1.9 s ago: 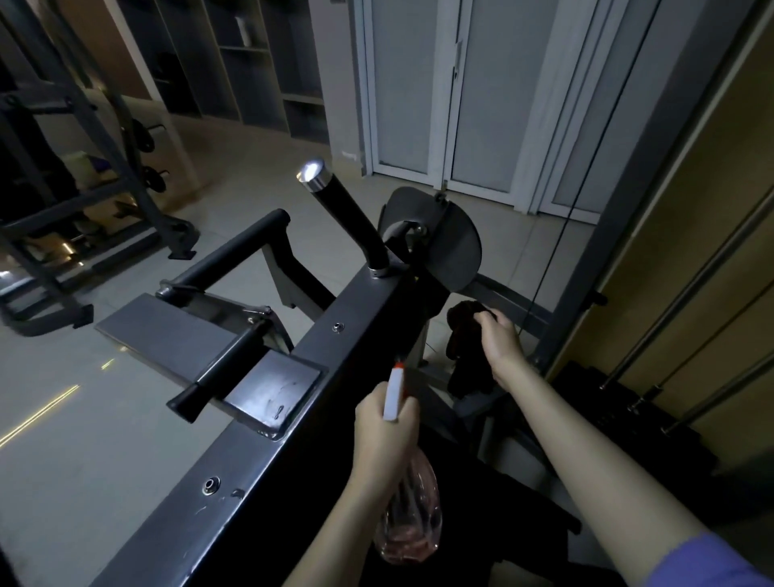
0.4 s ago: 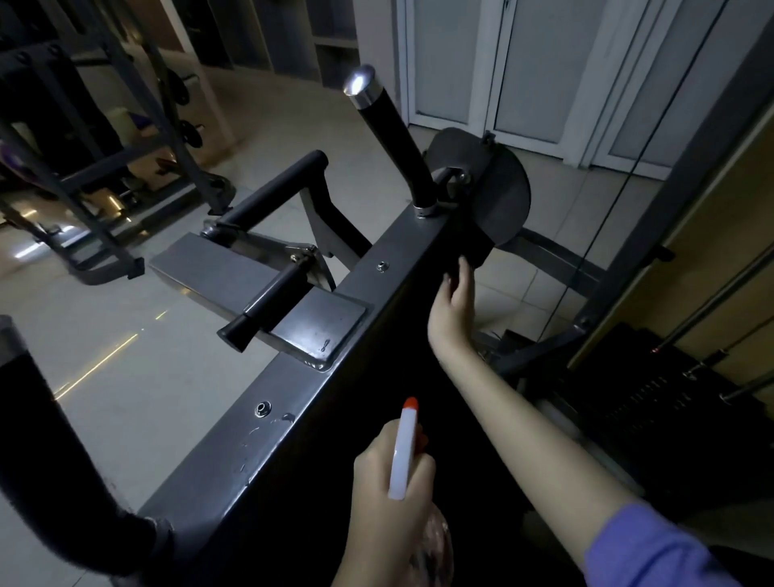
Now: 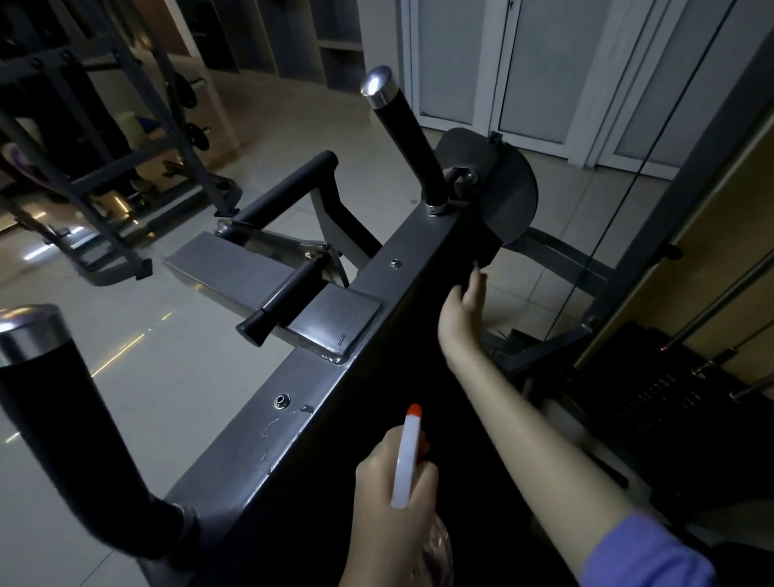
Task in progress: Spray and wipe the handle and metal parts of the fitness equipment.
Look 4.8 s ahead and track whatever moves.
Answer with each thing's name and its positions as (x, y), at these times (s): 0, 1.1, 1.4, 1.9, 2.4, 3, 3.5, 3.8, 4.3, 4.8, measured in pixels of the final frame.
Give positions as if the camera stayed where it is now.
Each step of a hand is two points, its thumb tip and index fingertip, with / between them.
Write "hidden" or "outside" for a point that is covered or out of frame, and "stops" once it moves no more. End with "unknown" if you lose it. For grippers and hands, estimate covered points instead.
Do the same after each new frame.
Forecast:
pink spray bottle with white trigger head: (417, 526) (407, 530) (412, 550) outside outside outside outside outside outside outside
dark brown cleaning cloth: (463, 281) (444, 328) (462, 297) (454, 313) (435, 342) (420, 366) (411, 385) (407, 388) (366, 450) (305, 540)
left hand: (425, 465)/(437, 412) (415, 464)/(413, 455) (419, 475)/(419, 465) (421, 508)/(417, 498) (392, 548)/(385, 541) (354, 567)/outside outside outside outside outside
right hand: (460, 288)/(476, 268) (436, 331)/(455, 316) (447, 303)/(473, 294) (443, 309)/(464, 305) (428, 343)/(445, 338) (404, 362)/(416, 367) (387, 374)/(396, 378) (393, 383)/(410, 381) (356, 452)/(384, 437) (291, 549)/(301, 530)

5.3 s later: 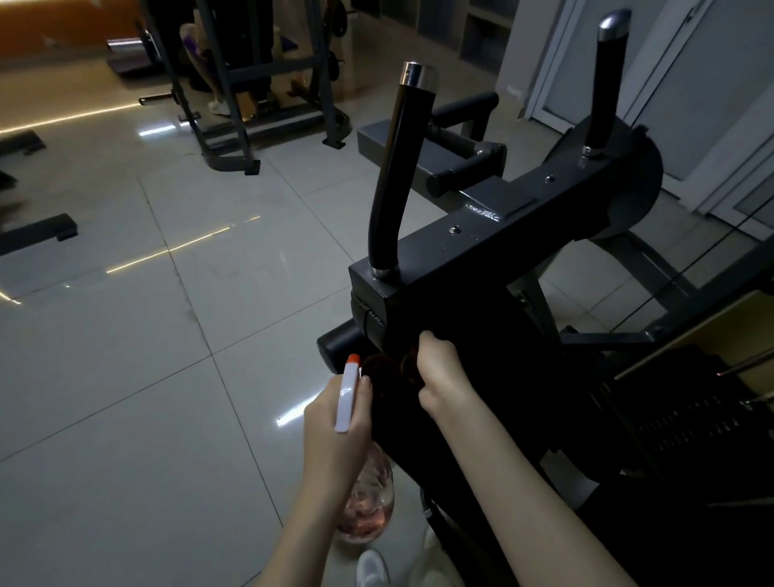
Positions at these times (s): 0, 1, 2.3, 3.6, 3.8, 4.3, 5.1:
pink spray bottle with white trigger head: (362, 466) (349, 451) (378, 442) (227, 448) (224, 448) (225, 447) (214, 424)
dark brown cleaning cloth: (397, 368) (457, 204) (423, 243) (347, 307) (363, 311) (365, 313) (358, 306)
left hand: (365, 377)/(361, 404) (346, 361)/(346, 388) (379, 367)/(371, 374) (254, 364)/(276, 381) (251, 365)/(270, 384) (254, 360)/(264, 390) (246, 342)/(261, 364)
right hand: (420, 338)/(405, 339) (463, 180)/(481, 166) (417, 242)/(417, 232) (334, 324)/(344, 310) (368, 337)/(357, 315) (362, 348)/(364, 338) (375, 359)/(370, 338)

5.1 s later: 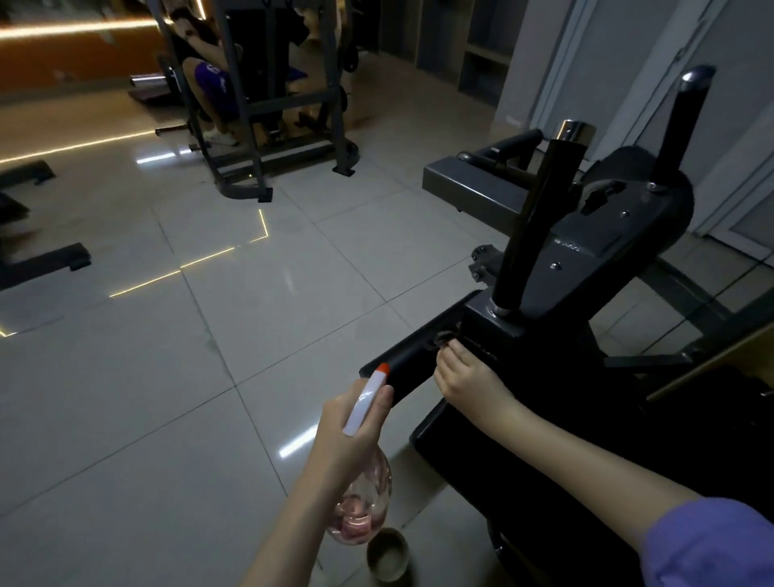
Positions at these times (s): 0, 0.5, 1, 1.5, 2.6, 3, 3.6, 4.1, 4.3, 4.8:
pink spray bottle with white trigger head: (360, 472) (273, 392) (294, 335) (352, 277) (400, 244) (410, 246) (416, 244) (414, 251) stops
dark brown cleaning cloth: (447, 340) (462, 370) (425, 364) (443, 368) (416, 322) (422, 286) (504, 311) (494, 336) (479, 351) (502, 303)
left hand: (390, 386)/(387, 406) (328, 341)/(330, 362) (344, 304)/(360, 326) (404, 273)/(397, 288) (446, 248)/(429, 258) (459, 245)/(441, 254) (464, 239)/(449, 257) (462, 251)/(449, 264) (460, 249)/(447, 260) (455, 249)/(441, 257)
right hand: (469, 393)/(463, 372) (452, 405)/(440, 398) (422, 354)/(432, 359) (465, 372)/(459, 370) (422, 320)/(431, 331) (439, 277)/(456, 296) (471, 333)/(499, 318) (469, 357)/(488, 344) (447, 375)/(461, 360) (467, 318)/(518, 304)

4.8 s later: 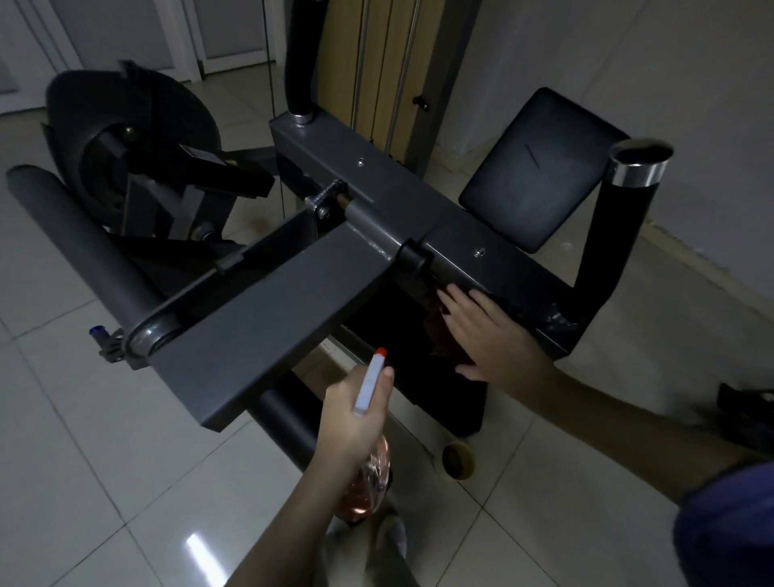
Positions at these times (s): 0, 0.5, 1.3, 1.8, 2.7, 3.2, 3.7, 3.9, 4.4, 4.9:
pink spray bottle with white trigger head: (366, 451) (358, 454) (353, 459) (357, 462) (368, 504) (403, 509) (407, 505) (398, 500) (373, 477) (353, 461)
dark brown cleaning cloth: (443, 322) (425, 304) (408, 284) (435, 311) (463, 407) (460, 406) (460, 415) stops
left hand: (389, 370)/(387, 394) (377, 373)/(380, 393) (373, 381)/(378, 398) (381, 385)/(384, 402) (400, 438)/(395, 464) (435, 468)/(432, 476) (440, 460)/(437, 473) (427, 457)/(424, 472) (385, 432)/(386, 440) (364, 415)/(362, 430)
right hand: (461, 363)/(454, 305) (434, 328)/(404, 299) (385, 300)/(384, 297) (446, 339)/(418, 313) (458, 412)/(467, 380) (446, 403)/(458, 385) (464, 400)/(457, 395) (462, 400)/(457, 401) (460, 395)/(456, 392) (456, 407)/(464, 394)

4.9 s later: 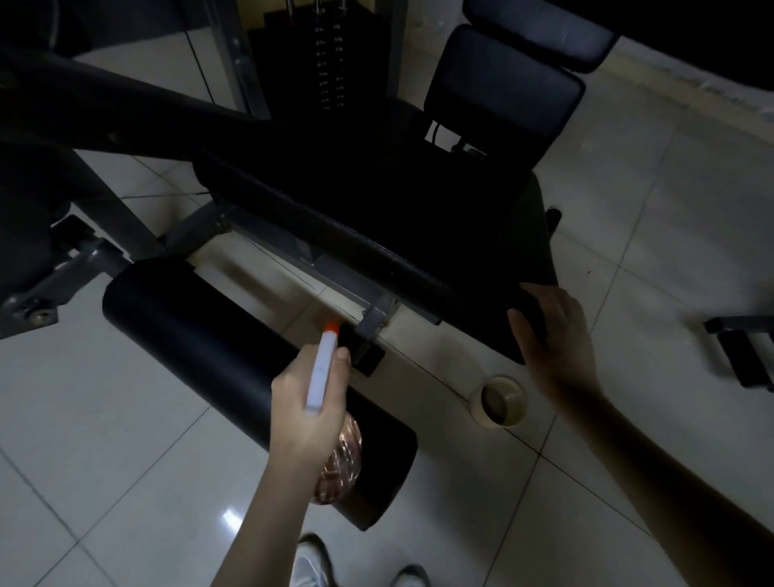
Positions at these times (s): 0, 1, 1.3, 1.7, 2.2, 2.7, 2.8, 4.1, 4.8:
pink spray bottle with white trigger head: (330, 431) (326, 429) (326, 423) (326, 417) (310, 416) (287, 354) (283, 347) (243, 336) (240, 337)
dark brown cleaning cloth: (530, 315) (434, 329) (379, 292) (369, 278) (403, 308) (334, 266) (332, 264) (273, 231) (248, 220)
left hand: (339, 342)/(344, 372) (332, 339)/(339, 365) (332, 338)/(343, 345) (331, 331)/(344, 343) (308, 325)/(324, 352) (278, 270)/(291, 273) (273, 258)/(288, 255) (217, 248)/(232, 257) (218, 257)/(235, 280)
right hand: (514, 308)/(523, 287) (448, 327)/(432, 310) (390, 291)/(367, 259) (380, 291)/(347, 255) (415, 295)/(388, 267) (352, 274)/(332, 216) (351, 272)/(332, 215) (283, 256)/(265, 195) (265, 225)/(228, 173)

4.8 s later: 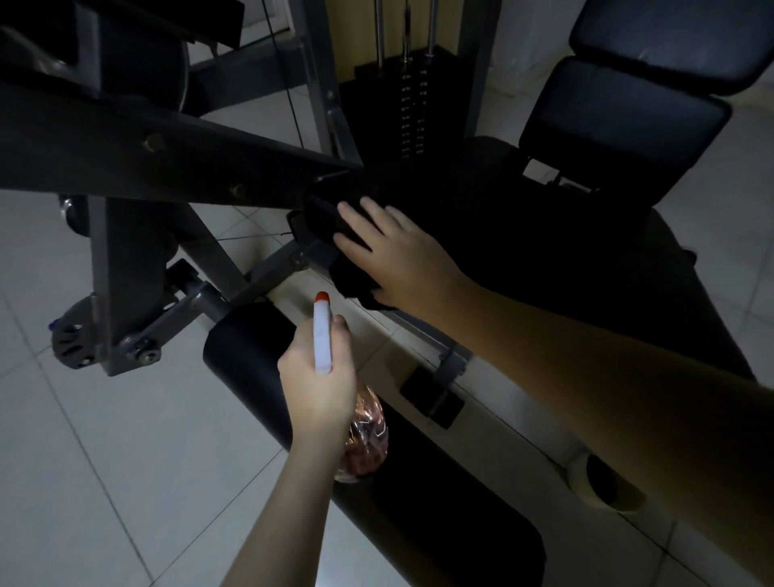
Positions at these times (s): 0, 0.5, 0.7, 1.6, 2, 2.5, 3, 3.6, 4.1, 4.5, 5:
pink spray bottle with white trigger head: (351, 407) (350, 408) (350, 410) (337, 411) (334, 410) (326, 420) (320, 491) (257, 552) outside outside outside
dark brown cleaning cloth: (357, 272) (377, 290) (380, 294) (331, 263) (379, 294) (374, 298) (385, 394) (312, 403) (312, 411) (309, 412) (296, 415)
left hand: (331, 316)/(346, 340) (335, 314)/(343, 302) (331, 318)/(345, 335) (320, 311)/(327, 318) (313, 311)/(327, 320) (295, 326)/(303, 319) (296, 397)/(310, 398) (222, 454)/(236, 443) (229, 509)/(248, 516) outside/(214, 567) (155, 563)/(178, 560)
right hand: (374, 277)/(341, 225) (395, 295)/(365, 251) (388, 288)/(348, 241) (312, 238)/(299, 228) (370, 284)/(351, 269) (369, 281)/(366, 264) (391, 383)/(373, 364) (310, 414)/(327, 373) (312, 430)/(325, 382) (315, 430)/(323, 388) (296, 431)/(312, 389)

